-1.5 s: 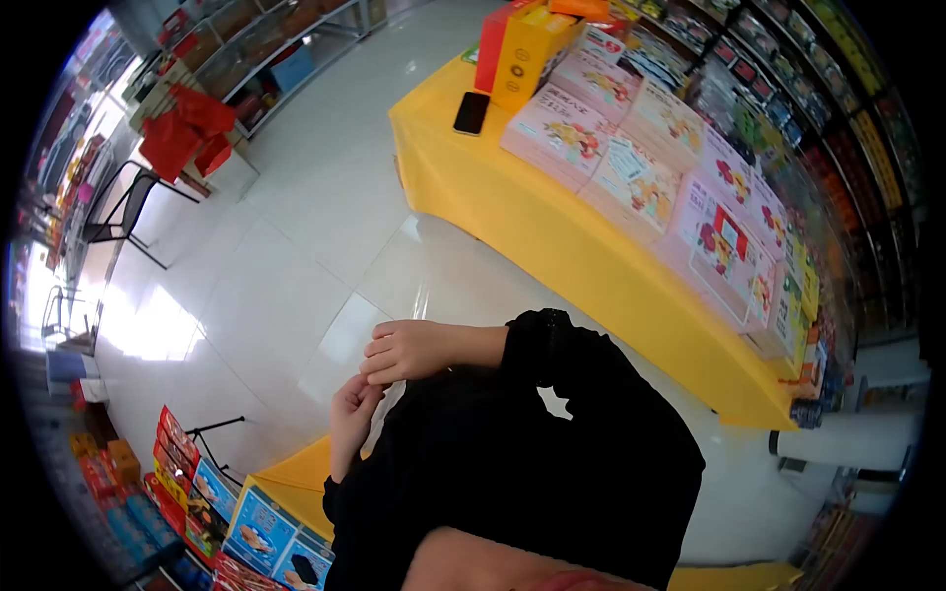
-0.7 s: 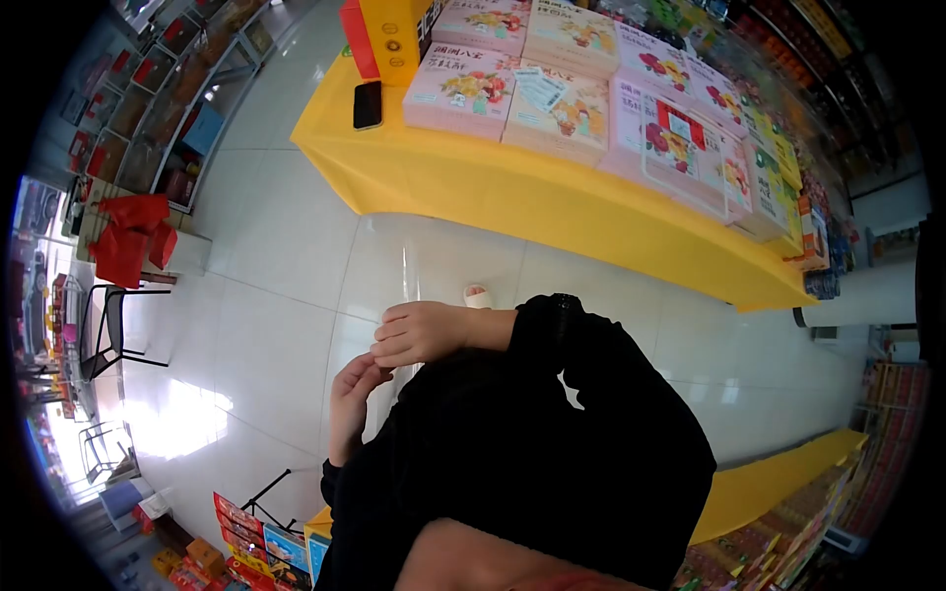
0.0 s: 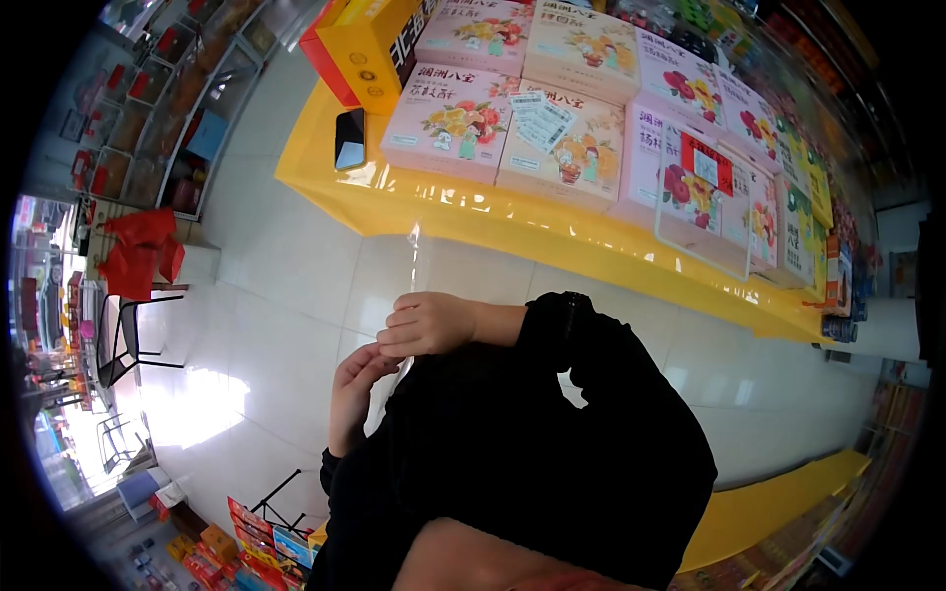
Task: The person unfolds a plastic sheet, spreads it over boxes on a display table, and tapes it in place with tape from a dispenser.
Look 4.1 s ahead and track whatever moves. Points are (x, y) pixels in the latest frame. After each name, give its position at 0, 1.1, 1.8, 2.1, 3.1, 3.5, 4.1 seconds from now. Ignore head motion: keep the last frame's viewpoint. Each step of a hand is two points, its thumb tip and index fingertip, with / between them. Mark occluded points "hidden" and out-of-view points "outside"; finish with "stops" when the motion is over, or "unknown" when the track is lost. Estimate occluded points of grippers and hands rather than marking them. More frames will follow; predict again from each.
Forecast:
clear plastic sheet: (411, 275) (401, 296) (388, 308) (387, 309) (401, 314) stops
left hand: (379, 359)/(391, 344) (389, 347)/(406, 321) (385, 370)/(400, 332) (388, 375)/(402, 332) (405, 382)/(422, 339) (400, 385)/(416, 342) (401, 371)/(414, 331)
right hand: (400, 349)/(391, 350) (407, 322)/(401, 330) (407, 327)/(396, 335) (412, 330)/(399, 335) (431, 332)/(417, 341) (427, 334)/(413, 343) (423, 326)/(412, 334)

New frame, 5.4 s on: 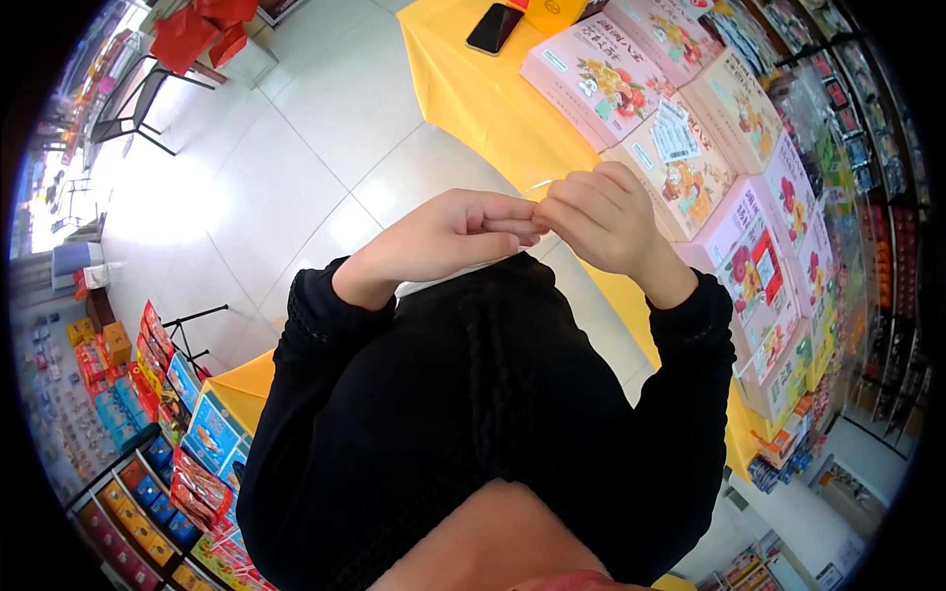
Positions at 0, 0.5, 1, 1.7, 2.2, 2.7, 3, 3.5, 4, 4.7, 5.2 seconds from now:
clear plastic sheet: (541, 189) (547, 261) (524, 251) (421, 237) (497, 223) (502, 235) (509, 238) (313, 248) (228, 299) (333, 272) (323, 283)
left hand: (517, 241)/(547, 216) (519, 249)/(540, 235) (521, 254)/(541, 242) (524, 232)/(526, 218) (470, 236)/(469, 222) (335, 226)/(320, 220) (379, 251)/(355, 237) (353, 288)/(344, 283) (251, 335)/(245, 321) (228, 323)/(229, 306) (271, 320)/(269, 302)
right hand: (554, 218)/(550, 204) (547, 232)/(552, 221) (551, 245)/(549, 234) (558, 229)/(559, 224) (556, 243)/(560, 239) (657, 266)/(653, 262) (649, 262)/(651, 252) (371, 294)/(355, 277) (246, 318)/(242, 303) (377, 244)/(373, 238) (299, 270)/(299, 265)

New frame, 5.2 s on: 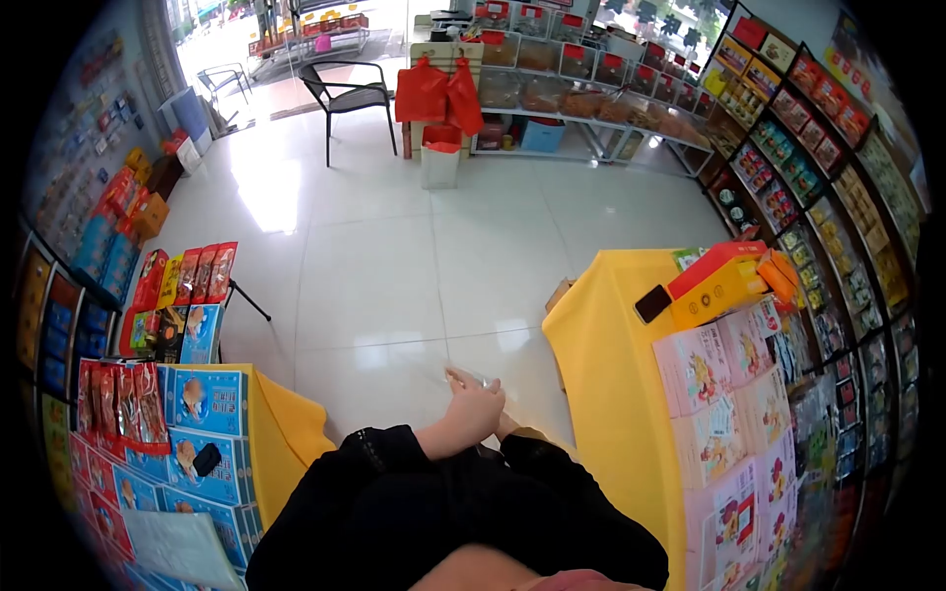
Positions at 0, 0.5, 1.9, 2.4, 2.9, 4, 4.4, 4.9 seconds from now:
clear plastic sheet: (506, 406) (492, 403) (496, 422) (437, 398) (413, 327) (526, 409) (604, 452) (530, 389)
left hand: (488, 406)/(493, 394) (433, 378)/(445, 360) (432, 420)/(445, 396) (457, 427)/(467, 397) (525, 423)/(546, 387) (396, 428)/(411, 381) (579, 408)/(582, 333) (537, 362)/(538, 361)
right hand: (462, 380)/(456, 375) (498, 401)/(496, 390) (495, 419)/(491, 417) (381, 395)/(368, 383) (365, 291)/(358, 269) (520, 392)/(513, 385) (513, 377)/(506, 372) (501, 388)/(500, 387)

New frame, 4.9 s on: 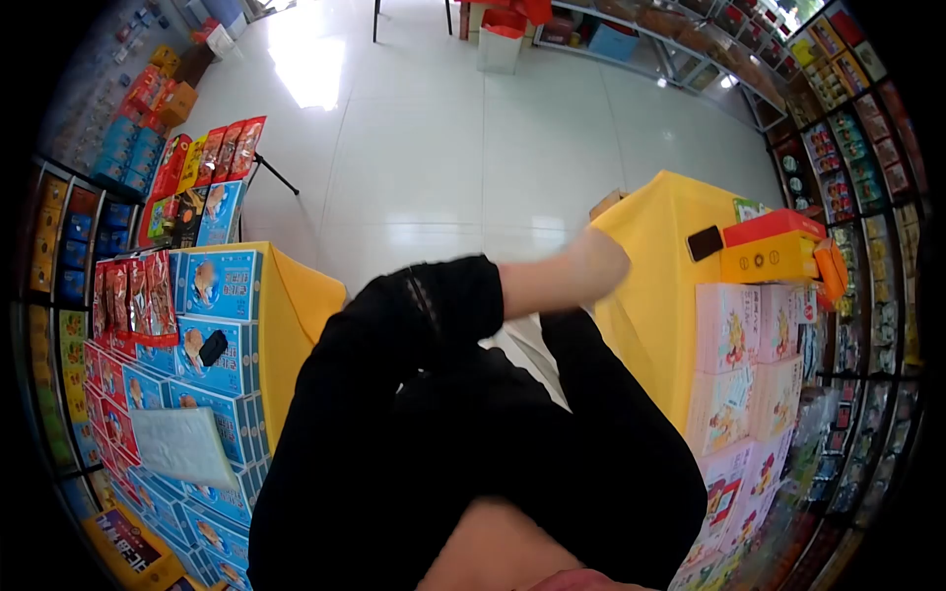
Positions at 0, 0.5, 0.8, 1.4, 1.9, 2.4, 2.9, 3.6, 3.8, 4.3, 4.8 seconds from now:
clear plastic sheet: (569, 303) (417, 248) (413, 243) (422, 225) (413, 258) (441, 218) (472, 283) (476, 237) (478, 299) (496, 23) (475, 223)
left hand: (590, 279)/(591, 277) (387, 178)/(395, 170) (416, 167)/(420, 150) (345, 157)/(342, 164) (378, 212)/(379, 215) (361, 249)/(362, 247) (390, 227)/(381, 221) (387, 269)/(386, 264) (387, 320)/(384, 320) unknown
right hand: (536, 293)/(534, 291) (458, 336)/(447, 309) (447, 332)/(437, 285) (525, 290)/(564, 264) (489, 276)/(483, 273) (538, 217)/(536, 210) (549, 225)/(544, 227) (532, 300)/(527, 291) (541, 351)/(536, 351) unknown

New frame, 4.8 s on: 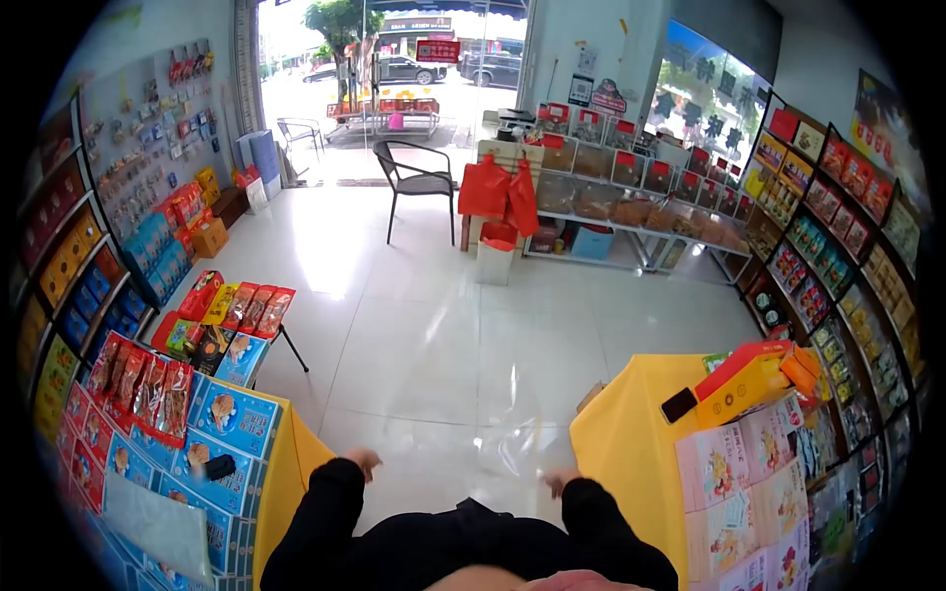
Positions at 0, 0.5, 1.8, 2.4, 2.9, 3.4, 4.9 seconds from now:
clear plastic sheet: (473, 414) (471, 460) (470, 450) (469, 413) (513, 432) (571, 547) outside
left hand: (382, 461)/(377, 465) (382, 442)/(382, 429) (355, 402)/(371, 400) (356, 333)/(376, 334) (410, 396)/(400, 396) (454, 510)/(467, 499) outside
right hand: (541, 477)/(547, 483) (558, 433)/(556, 442) (595, 417)/(585, 414) (642, 390)/(629, 390) (636, 466)/(629, 462) outside unknown

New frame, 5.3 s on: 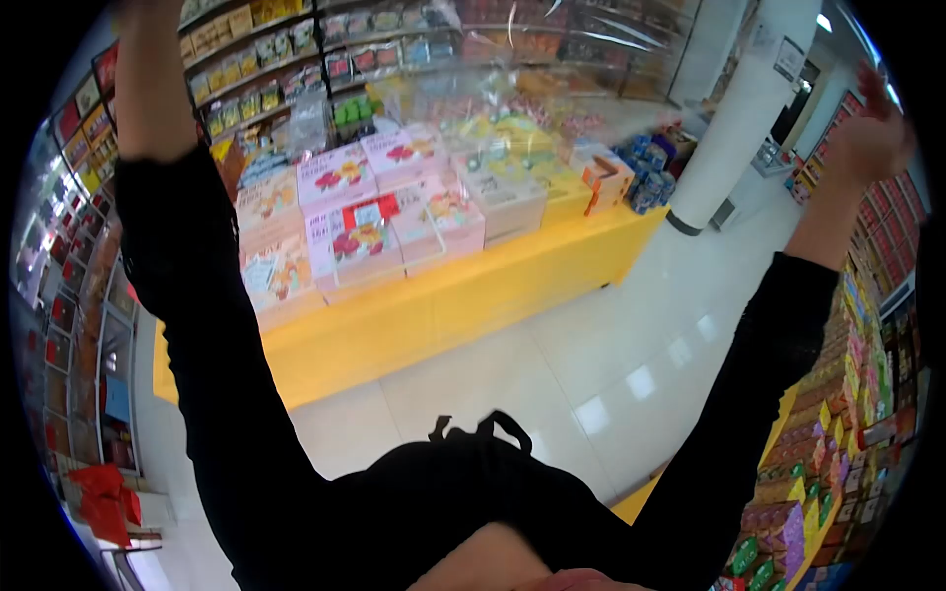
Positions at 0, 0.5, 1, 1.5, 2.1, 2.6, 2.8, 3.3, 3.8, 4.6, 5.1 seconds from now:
clear plastic sheet: (517, 74) (491, 55) (467, 110) (486, 142) (496, 151) (493, 166) (493, 167) (489, 161) (478, 142) (474, 125) (475, 134)

